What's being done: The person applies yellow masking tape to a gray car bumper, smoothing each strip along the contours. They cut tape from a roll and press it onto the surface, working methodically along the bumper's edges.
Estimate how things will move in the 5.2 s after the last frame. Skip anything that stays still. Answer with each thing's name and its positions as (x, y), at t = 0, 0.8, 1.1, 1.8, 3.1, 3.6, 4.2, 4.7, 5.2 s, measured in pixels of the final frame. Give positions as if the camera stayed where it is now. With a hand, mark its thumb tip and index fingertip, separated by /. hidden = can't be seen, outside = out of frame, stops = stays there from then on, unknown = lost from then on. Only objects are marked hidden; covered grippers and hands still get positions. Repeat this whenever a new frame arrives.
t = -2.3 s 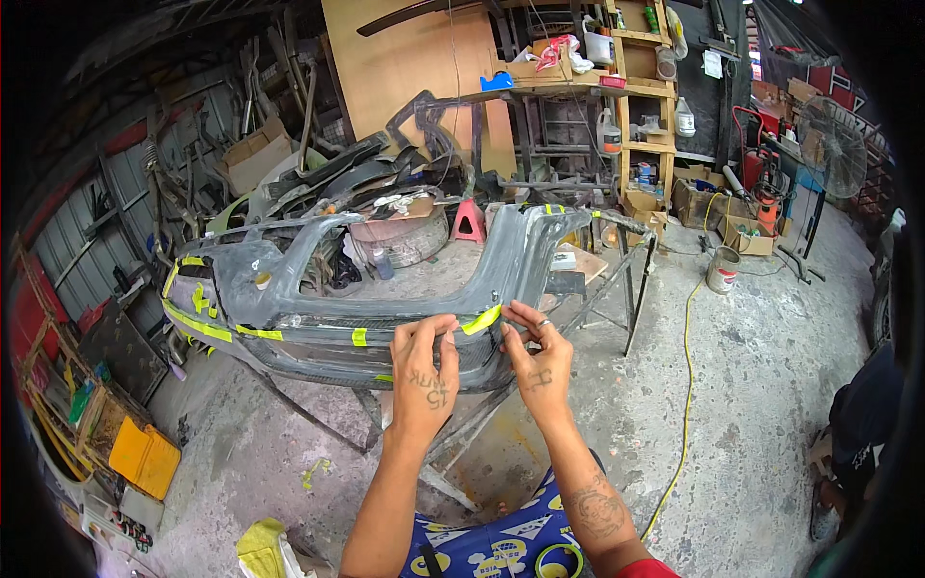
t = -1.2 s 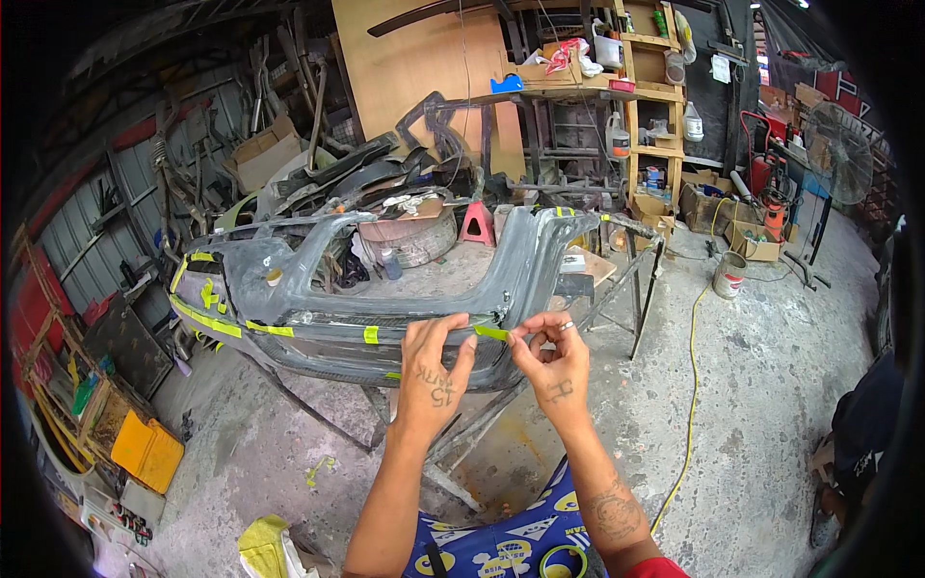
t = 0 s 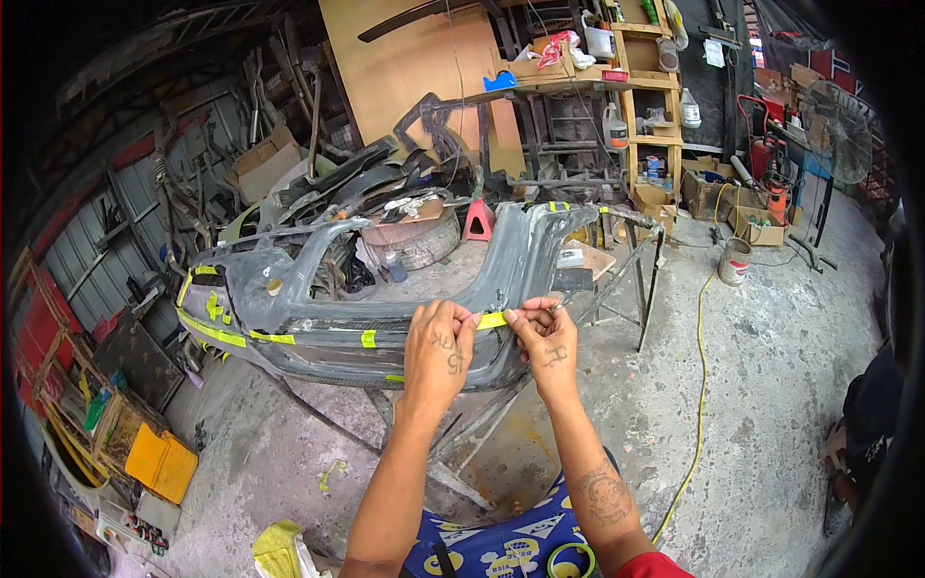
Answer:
left hand: (476, 319)/(463, 324) (476, 319)/(464, 323) (476, 320)/(464, 323) (467, 327)/(467, 315) (475, 343)/(472, 322) (468, 350)/(470, 327) (481, 358)/(497, 330) (458, 352)/(463, 329) (469, 343)/(472, 319)

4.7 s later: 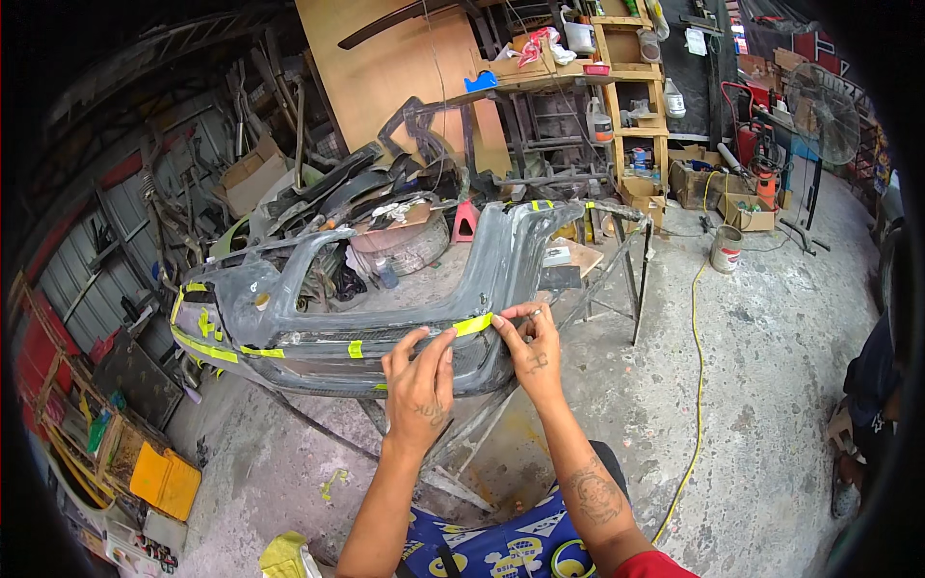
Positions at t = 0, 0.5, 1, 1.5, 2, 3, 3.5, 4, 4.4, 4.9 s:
left hand: (446, 358)/(449, 335) (456, 348)/(458, 324) (442, 350)/(440, 327) (438, 352)/(440, 332) (445, 351)/(446, 329) (440, 351)/(442, 329) (451, 341)/(438, 318) (455, 334)/(433, 308) (453, 335)/(436, 316) (462, 339)/(453, 326)

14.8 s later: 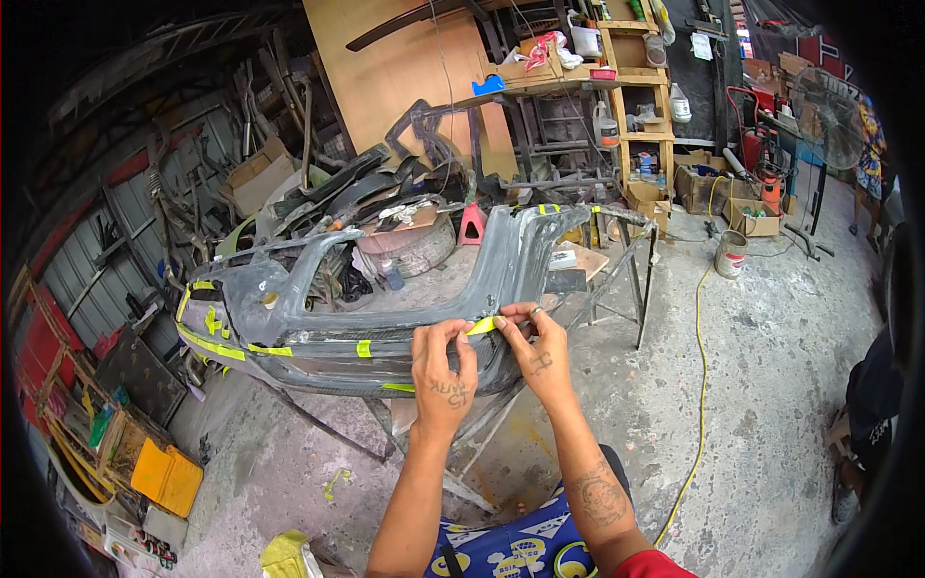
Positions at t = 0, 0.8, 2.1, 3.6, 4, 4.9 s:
right hand: (501, 321)/(506, 314) (503, 322)/(507, 317) (508, 325)/(510, 320) (510, 339)/(510, 338) (504, 328)/(508, 324) (499, 318)/(507, 302)

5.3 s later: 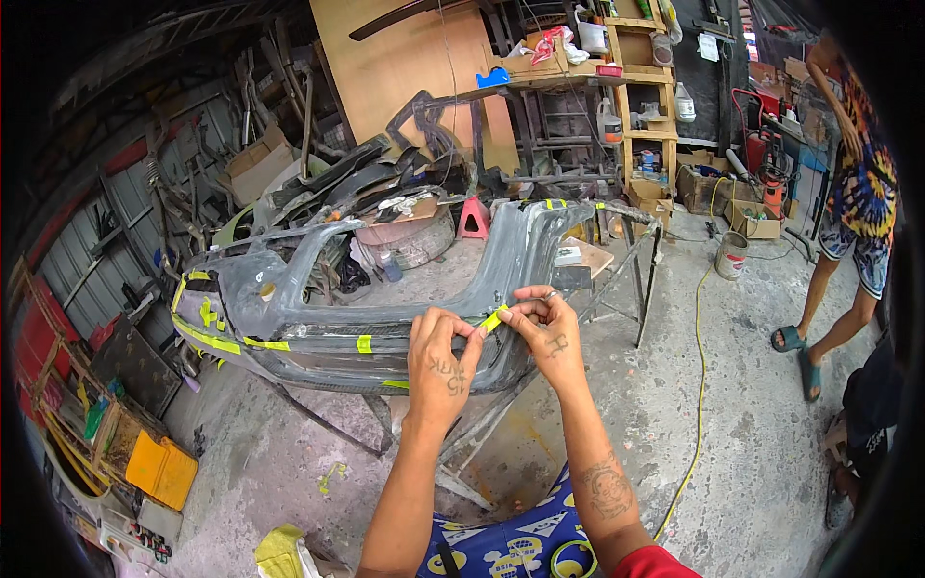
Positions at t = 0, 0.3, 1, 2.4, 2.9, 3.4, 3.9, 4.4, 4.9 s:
left hand: (480, 333)/(467, 335) (481, 334)/(466, 337) (484, 338)/(459, 313) (479, 348)/(466, 308) stops
right hand: (505, 314)/(516, 297) (509, 313)/(533, 291) (498, 329)/(528, 299) (487, 338)/(542, 299) (480, 337)/(538, 303) (480, 335)/(540, 301) (488, 346)/(539, 308) (485, 355)/(525, 315) (495, 349)/(527, 310)

